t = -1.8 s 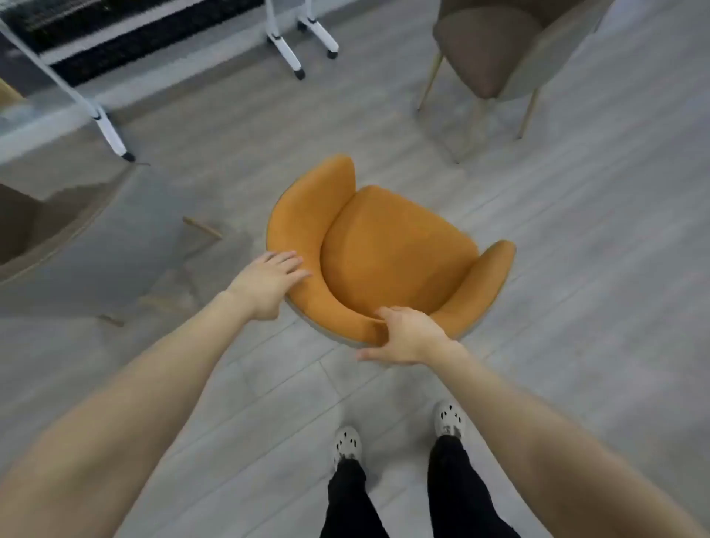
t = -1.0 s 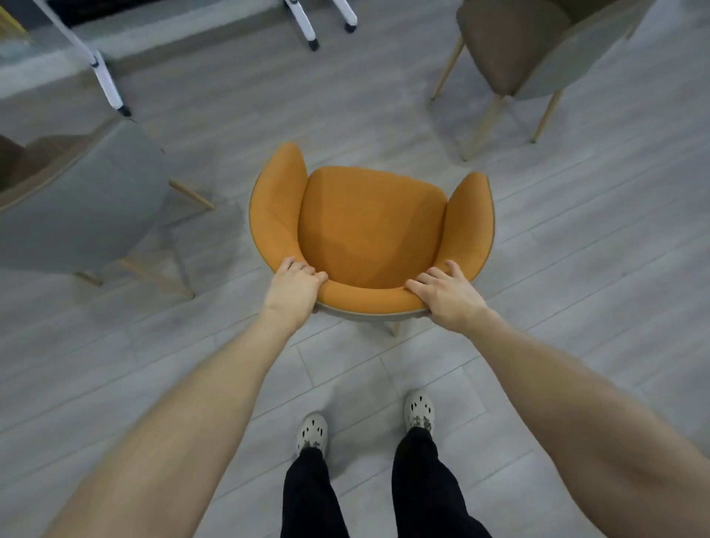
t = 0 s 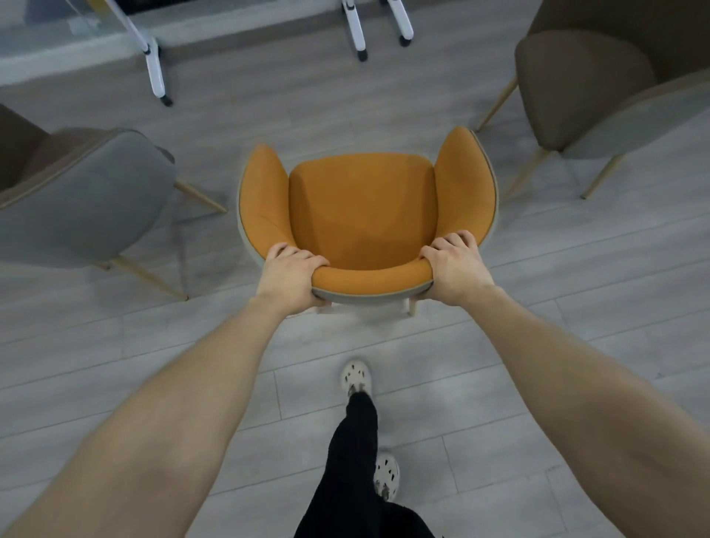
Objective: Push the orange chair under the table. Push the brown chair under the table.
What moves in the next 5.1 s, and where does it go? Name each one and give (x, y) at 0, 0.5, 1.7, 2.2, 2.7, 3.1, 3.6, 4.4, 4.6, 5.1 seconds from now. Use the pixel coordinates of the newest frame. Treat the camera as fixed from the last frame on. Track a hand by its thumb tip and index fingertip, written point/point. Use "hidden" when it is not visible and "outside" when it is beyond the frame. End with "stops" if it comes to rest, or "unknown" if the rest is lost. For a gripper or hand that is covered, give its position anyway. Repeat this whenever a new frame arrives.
orange chair with grey back: (366, 220) (371, 119) outside outside outside outside stops
brown chair with grey back: (80, 194) (80, 194) (80, 194) (80, 194) (80, 194) (80, 194) (80, 194) (80, 194) (80, 194) (106, 202)
left hand: (330, 308)/(328, 272) (339, 174)/(342, 149) outside outside outside outside (99, 117)/(95, 106) outside outside outside
right hand: (408, 303)/(423, 267) (414, 159)/(422, 135) outside outside outside outside (201, 74)/(206, 64) outside outside outside

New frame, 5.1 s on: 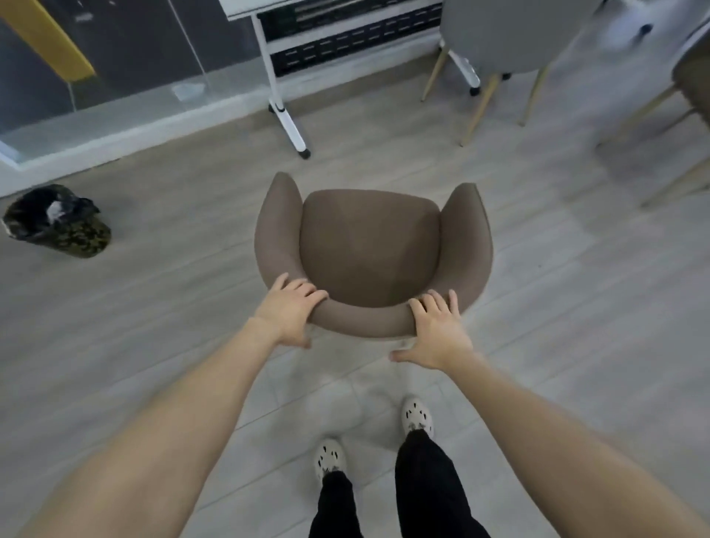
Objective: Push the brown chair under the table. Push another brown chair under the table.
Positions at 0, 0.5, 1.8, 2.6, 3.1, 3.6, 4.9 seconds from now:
brown chair with grey back: (372, 257) (374, 247) (318, 109) (309, 94) stops
left hand: (314, 351)/(326, 294) (333, 318)/(335, 282) (297, 92)/(296, 79) (294, 73)/(292, 56) (427, 50)/(432, 35) (626, 72)/(629, 64) outside
right hand: (386, 358)/(412, 304) (389, 325)/(407, 288) (340, 78)/(345, 60) (339, 67)/(339, 50) (515, 83)/(530, 75) outside outside

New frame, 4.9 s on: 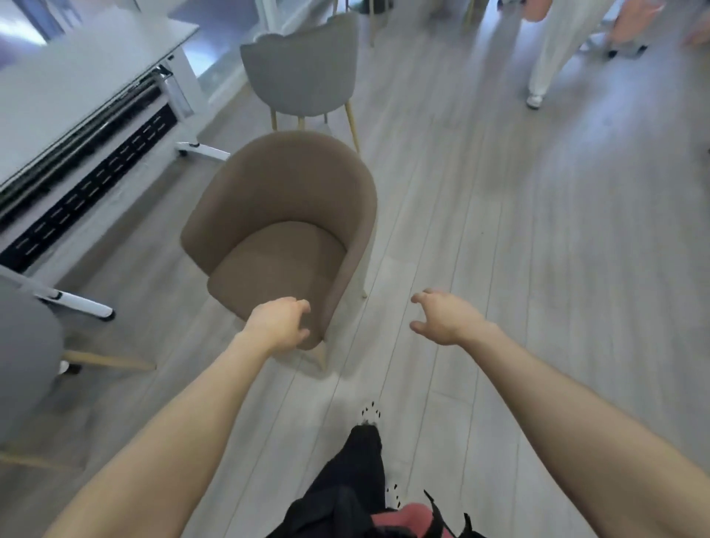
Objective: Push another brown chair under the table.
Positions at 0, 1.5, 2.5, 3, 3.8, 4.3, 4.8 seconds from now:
brown chair with grey back: (286, 235) (286, 235) (288, 239) (278, 214) (188, 221) (130, 232) (109, 230)
left hand: (309, 331)/(308, 310) (349, 210)/(335, 222) (359, 185)/(343, 194) (344, 210)/(322, 211) (225, 242)/(204, 236) (131, 263)/(122, 255) (92, 268)/(89, 256)
right hand: (412, 322)/(417, 299) (327, 163)/(314, 168) (323, 150)/(298, 163) (345, 158)/(317, 159) (243, 184)/(225, 179) (169, 205)/(155, 195) (143, 213)/(135, 203)

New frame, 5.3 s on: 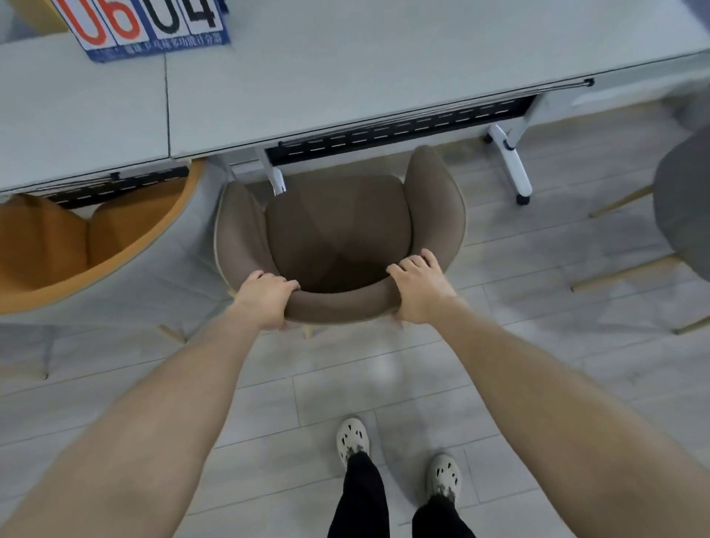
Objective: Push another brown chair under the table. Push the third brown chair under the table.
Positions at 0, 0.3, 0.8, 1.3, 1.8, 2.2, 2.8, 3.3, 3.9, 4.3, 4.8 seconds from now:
brown chair with grey back: (341, 242) (314, 237) stops
brown chair with grey back: (685, 205) (685, 205) (685, 205) outside outside (691, 249) (600, 235) (565, 200) (537, 168) (533, 167) (537, 144)
left hand: (289, 332)/(297, 297) (406, 314)/(402, 271) (700, 285)/(690, 252) outside outside outside outside outside/(707, 229) (658, 176)/(652, 157) (662, 172)/(654, 152) (682, 215)/(643, 194)
right hand: (390, 318)/(391, 275) (490, 327)/(496, 294) outside outside outside outside outside outside outside outside outside/(691, 144)

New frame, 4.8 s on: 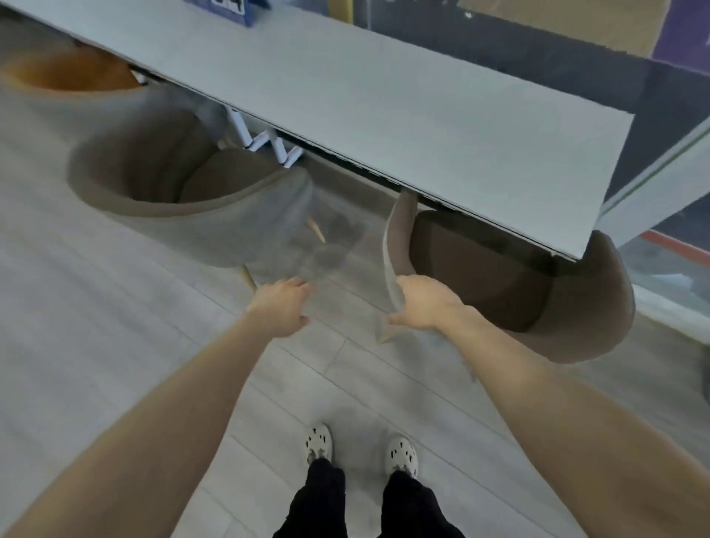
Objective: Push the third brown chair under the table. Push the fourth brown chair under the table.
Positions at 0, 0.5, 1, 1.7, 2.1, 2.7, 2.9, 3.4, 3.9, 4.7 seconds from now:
left hand: (310, 317)/(312, 285) (55, 326)/(54, 296) outside outside outside outside outside outside outside outside
right hand: (384, 323)/(399, 288) (143, 294)/(160, 263) (9, 225)/(30, 200) outside outside outside outside outside outside outside

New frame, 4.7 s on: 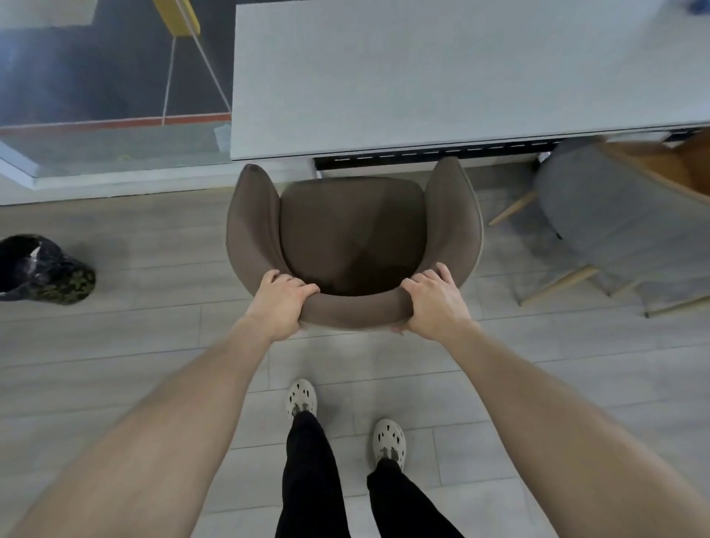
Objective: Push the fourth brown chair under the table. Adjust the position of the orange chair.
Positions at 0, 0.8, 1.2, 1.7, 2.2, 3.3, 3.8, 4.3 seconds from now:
brown chair with grey back: (355, 242) (383, 276) (384, 271) (384, 274) (384, 274) (390, 270) (365, 273) (365, 273)
left hand: (303, 324)/(317, 292) (350, 379)/(361, 342) (346, 370)/(362, 334) (350, 382)/(363, 344) (350, 381)/(363, 345) (360, 388)/(369, 339) (472, 366)/(466, 321) (671, 317)/(656, 283)
right hand: (388, 329)/(403, 293) (430, 387)/(442, 340) (428, 377)/(437, 332) (431, 388)/(439, 342) (430, 389)/(442, 342) (450, 381)/(453, 334) (577, 389)/(579, 348) outside

